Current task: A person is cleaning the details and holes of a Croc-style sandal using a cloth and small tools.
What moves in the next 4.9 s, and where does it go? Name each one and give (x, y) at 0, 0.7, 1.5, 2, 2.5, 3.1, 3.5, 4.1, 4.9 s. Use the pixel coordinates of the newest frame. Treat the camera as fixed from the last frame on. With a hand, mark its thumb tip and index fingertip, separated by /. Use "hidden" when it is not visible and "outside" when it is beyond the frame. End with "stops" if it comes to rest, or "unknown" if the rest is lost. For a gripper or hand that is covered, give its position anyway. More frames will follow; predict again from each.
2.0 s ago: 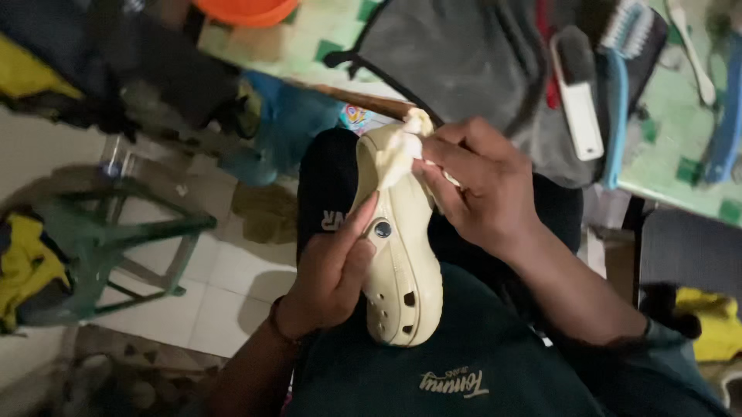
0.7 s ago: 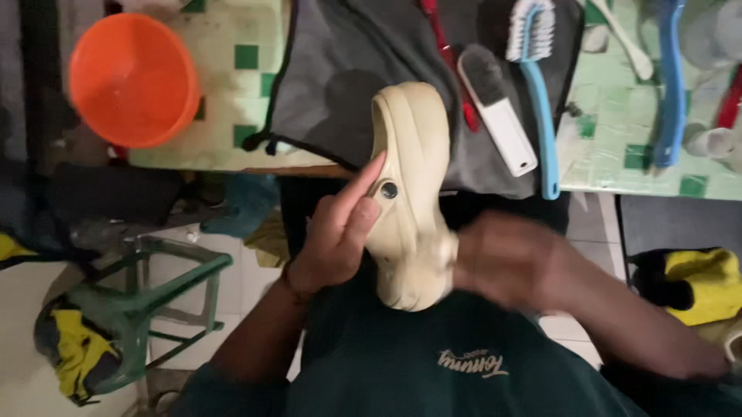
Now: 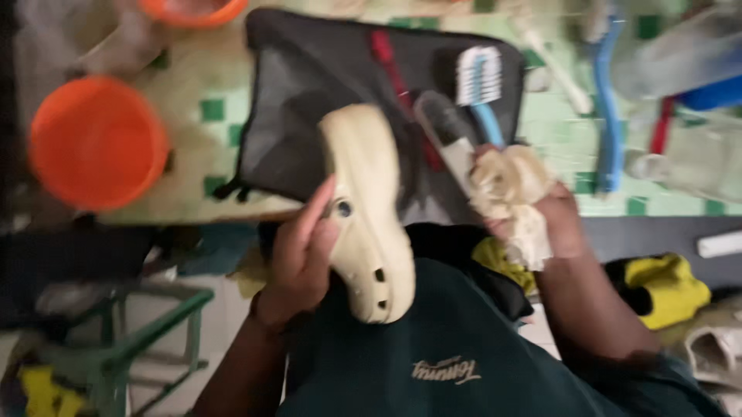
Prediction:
cream Croc sandal: (368, 214) (358, 187) (355, 190) (364, 202) (368, 200) (371, 197) (379, 191) (369, 202) (369, 197)
crumpled off-white cloth: (514, 197) (564, 133) stops
left hand: (327, 231)/(336, 184) (325, 188)/(328, 148) (324, 189)/(326, 148) (330, 201)/(328, 168) (336, 199)/(334, 162) (340, 197)/(337, 161) (349, 195)/(352, 154) (357, 202)/(359, 165) (356, 203)/(360, 171)
right hand: (506, 186)/(495, 176) (528, 130)/(549, 99) (655, 130)/(647, 138) outside outside (738, 151)/(731, 148) (626, 155)/(626, 142) (368, 164)/(367, 156) (377, 146)/(378, 148)

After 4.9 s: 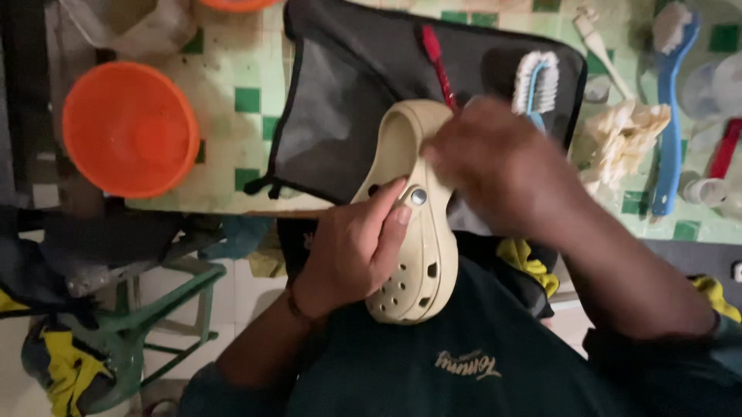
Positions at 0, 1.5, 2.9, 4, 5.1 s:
cream Croc sandal: (417, 215) (423, 209) (422, 212) (421, 208) (430, 206)
left hand: (405, 223)/(408, 185) (412, 224)/(425, 181) (412, 219)/(422, 179) (411, 213)/(418, 175) (416, 214)/(425, 180)
right hand: (432, 164)/(434, 166) (432, 250)/(420, 237) (439, 267)/(429, 252) (449, 239)/(440, 223) (451, 180)/(460, 192)

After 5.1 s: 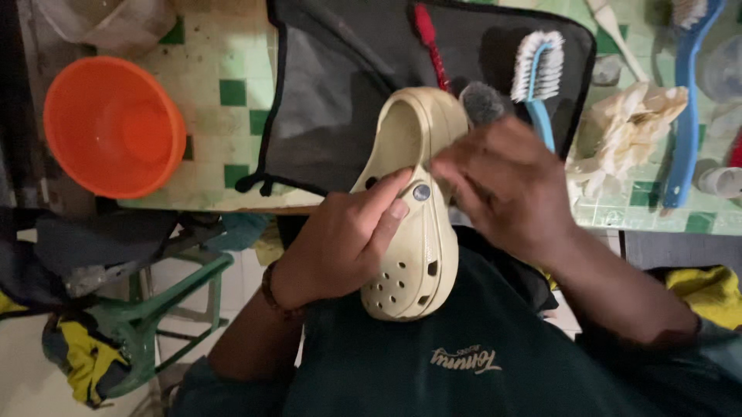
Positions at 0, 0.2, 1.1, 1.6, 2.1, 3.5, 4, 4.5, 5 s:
cream Croc sandal: (417, 206) (415, 208) (410, 202) (412, 203) (403, 207) (401, 203) (401, 203) (400, 201) (394, 209)
small dark scouring wad: hidden hidden (425, 261) (429, 227) (419, 312) (430, 172) (424, 192) (421, 242) (418, 243)
left hand: (402, 216)/(414, 177) (398, 217)/(410, 179) (392, 214)/(403, 178) (388, 215)/(401, 179) (374, 213)/(384, 175) (364, 210)/(376, 175) (362, 207)/(377, 171) (353, 209)/(371, 175) (352, 209)/(367, 173)
right hand: (437, 180)/(448, 192) (437, 212)/(436, 204) (437, 271)/(431, 261) (450, 244)/(437, 233) (448, 314)/(434, 308) (442, 191)/(438, 182) (439, 200)/(441, 192) (435, 240)/(421, 242) (431, 244)/(416, 244)

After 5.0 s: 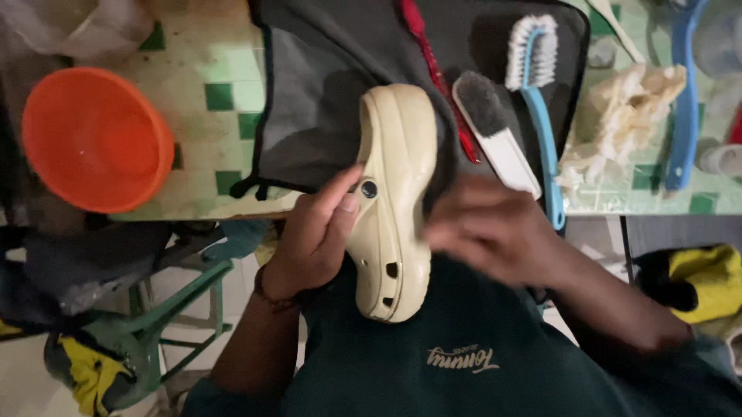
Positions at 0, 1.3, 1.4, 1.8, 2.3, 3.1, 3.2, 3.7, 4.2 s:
crumpled off-white cloth: (620, 119) (620, 119) (620, 119) (620, 119) (638, 119) (447, 220) (445, 227) (566, 87) (508, 93)
small dark scouring wad: (420, 237) (414, 239) (415, 276) (512, 151) stops
right hand: (434, 239)/(418, 239) (428, 262)/(416, 262) (437, 272)/(423, 259) (519, 164)/(524, 156) (621, 161)/(634, 112) (426, 311)/(415, 248) (430, 280)/(421, 246) (624, 85)/(590, 74) (486, 141)/(487, 96)

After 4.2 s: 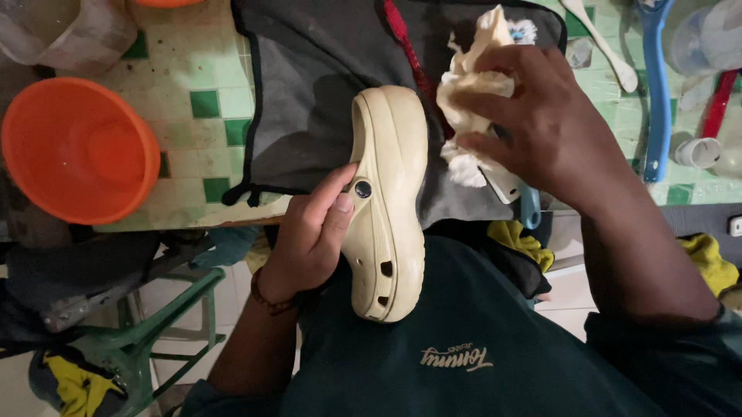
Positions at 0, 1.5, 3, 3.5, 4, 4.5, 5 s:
cream Croc sandal: (387, 205) (386, 220) (381, 228) (380, 224) (379, 218) (372, 221) (373, 225)
crumpled off-white cloth: (478, 98) (408, 319) (412, 197) (424, 260) (492, 357) (661, 179) (661, 135)
left hand: (347, 208)/(356, 173) (344, 217)/(358, 178) (345, 225)/(357, 185) (335, 224)/(352, 185) (337, 218)/(346, 180) (321, 226)/(335, 191) (324, 230)/(336, 191)
right hand: (463, 145)/(461, 102) (437, 296)/(417, 290) (423, 189)/(415, 173) (425, 264)/(411, 240) (486, 333)/(458, 306) (669, 168)/(653, 162) (651, 131)/(675, 122)

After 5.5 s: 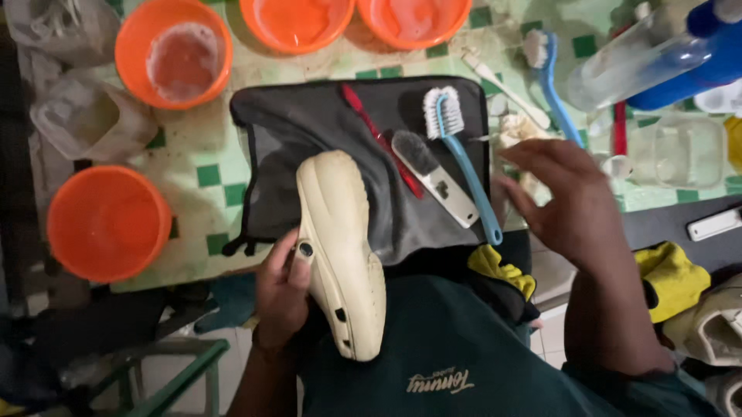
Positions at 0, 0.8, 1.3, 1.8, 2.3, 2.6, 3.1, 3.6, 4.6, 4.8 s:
cream Croc sandal: (341, 255) (359, 257) (365, 254) stops
small dark scouring wad: (442, 189) (439, 201) (362, 231) (379, 159) (380, 201) (380, 199) (377, 169) (382, 188) (383, 221) (387, 224)
left hand: (301, 266)/(309, 235) (312, 251)/(321, 224) (325, 246)/(333, 219) (332, 244)/(336, 217) stops
right hand: (494, 193)/(497, 162) (434, 213)/(435, 206) (368, 247)/(356, 233) (376, 171)/(374, 170) (376, 196)/(372, 194) (381, 189)/(374, 183) (375, 178)/(369, 179) (379, 198)/(378, 200) (386, 223)/(378, 220) (386, 223)/(380, 218)

